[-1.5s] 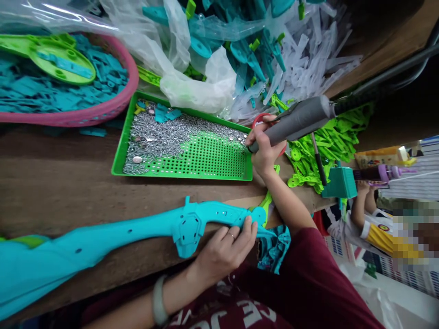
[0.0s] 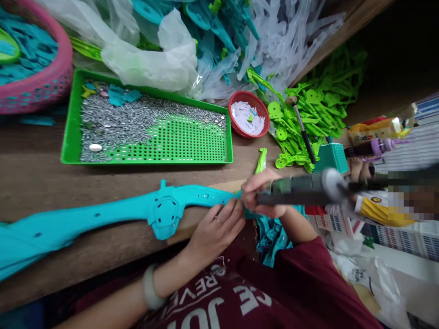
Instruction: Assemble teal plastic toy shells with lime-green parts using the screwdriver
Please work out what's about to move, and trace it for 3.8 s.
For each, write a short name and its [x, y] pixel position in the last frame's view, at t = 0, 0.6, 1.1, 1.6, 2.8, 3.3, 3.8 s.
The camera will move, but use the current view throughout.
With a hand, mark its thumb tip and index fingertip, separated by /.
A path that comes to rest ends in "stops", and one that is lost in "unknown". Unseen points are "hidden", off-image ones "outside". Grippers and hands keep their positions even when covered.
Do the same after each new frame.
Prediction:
teal toy bow with lime-green tips: [165, 212] [145, 228] [139, 257] [142, 228] [147, 229] [154, 228] [153, 225]
grey electric screwdriver: [302, 189] [217, 76] [217, 76] [217, 76] [280, 92] [259, 93] [260, 89]
left hand: [236, 219]/[243, 211] [232, 239]/[240, 236] [252, 254]/[240, 253] [253, 243]/[246, 241] [175, 151]/[198, 145] [236, 244]/[247, 230] [236, 237]/[250, 223]
right hand: [253, 213]/[246, 190] [255, 215]/[246, 207] [253, 219]/[244, 215] [252, 230]/[245, 213] [240, 98]/[240, 89] [221, 96]/[232, 91] [225, 96]/[232, 88]

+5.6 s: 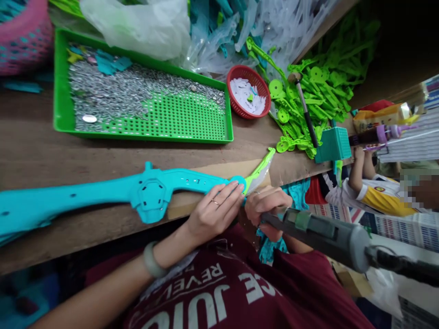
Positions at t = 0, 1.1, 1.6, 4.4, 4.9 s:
teal toy bow with lime-green tips: [151, 195] [121, 207] [41, 278] hidden hidden
grey electric screwdriver: [319, 234] [242, 70] [242, 70] [237, 24] [238, 40]
left hand: [235, 206]/[245, 198] outside [28, 315]/[44, 302] unknown

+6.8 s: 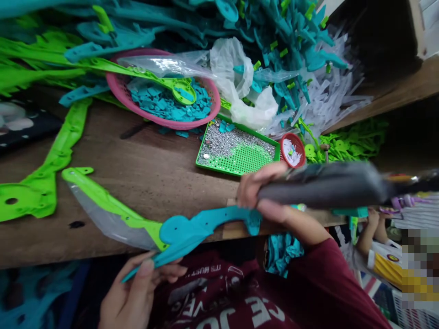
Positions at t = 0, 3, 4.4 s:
grey electric screwdriver: hidden [315, 120] [349, 131]
left hand: [152, 256]/[157, 255] [236, 165]/[233, 146] [215, 198]/[226, 177]

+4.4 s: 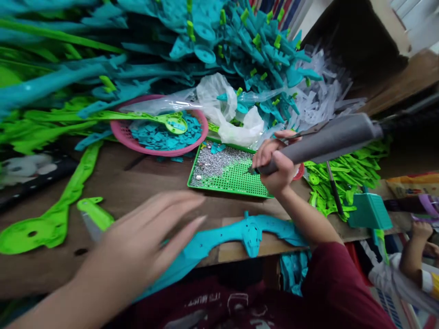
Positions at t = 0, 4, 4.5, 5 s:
teal toy bow with lime-green tips: [251, 234] [222, 232] [208, 238] [206, 234]
grey electric screwdriver: [319, 144] [306, 205] [299, 177] [295, 158]
left hand: [195, 224]/[207, 201] [134, 294]/[164, 278] [123, 301]/[153, 306] [107, 304]/[153, 291]
right hand: [273, 152]/[280, 136] [213, 232]/[223, 189] unknown

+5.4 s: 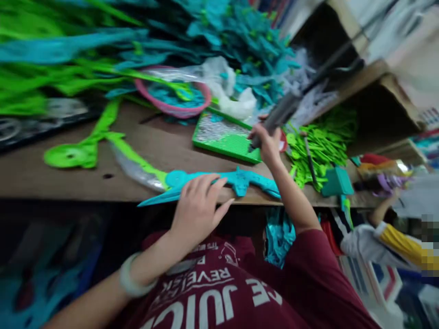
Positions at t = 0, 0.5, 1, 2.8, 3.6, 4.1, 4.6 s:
teal toy bow with lime-green tips: [240, 182] [252, 176] [245, 175] [258, 178] [250, 181] stops
grey electric screwdriver: [276, 117] [280, 106] [280, 106] [280, 106] [280, 106] [281, 119] [346, 154]
small black-handled hammer: [310, 160] [309, 149] [315, 146] [304, 221] [307, 171] [310, 148] [310, 148]
left hand: [221, 195]/[218, 180] [257, 188]/[249, 175] [255, 183]/[242, 174] [257, 187]/[247, 179] [272, 198]/[275, 185] [269, 199]/[273, 190] [270, 199]/[274, 189]
right hand: [258, 122]/[258, 121] [311, 165]/[313, 162] [315, 160]/[314, 158] [304, 232]/[308, 221] [311, 185]/[308, 175] [287, 140]/[273, 133] [335, 158]/[324, 154]

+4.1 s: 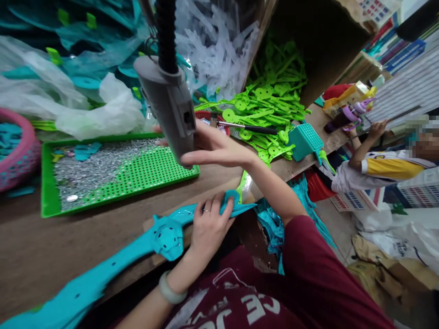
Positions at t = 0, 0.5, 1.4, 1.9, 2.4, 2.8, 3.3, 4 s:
teal toy bow with lime-green tips: [167, 238] [165, 238] [165, 246] [166, 244] [168, 286] [168, 286] [174, 242] [166, 247]
grey electric screwdriver: [170, 110] [282, 126] [264, 175] [261, 169] [281, 173] [295, 175] [276, 184] [292, 130]
left hand: [231, 211]/[231, 198] [231, 213]/[232, 198] [233, 214]/[231, 200] [233, 212]/[230, 201] [203, 179]/[203, 181] [208, 211]/[202, 191] [235, 213]/[239, 196] [221, 183]/[220, 181]
right hand: [178, 151]/[166, 142] [262, 149]/[254, 139] [233, 184]/[233, 174] [232, 181]/[235, 175] unknown

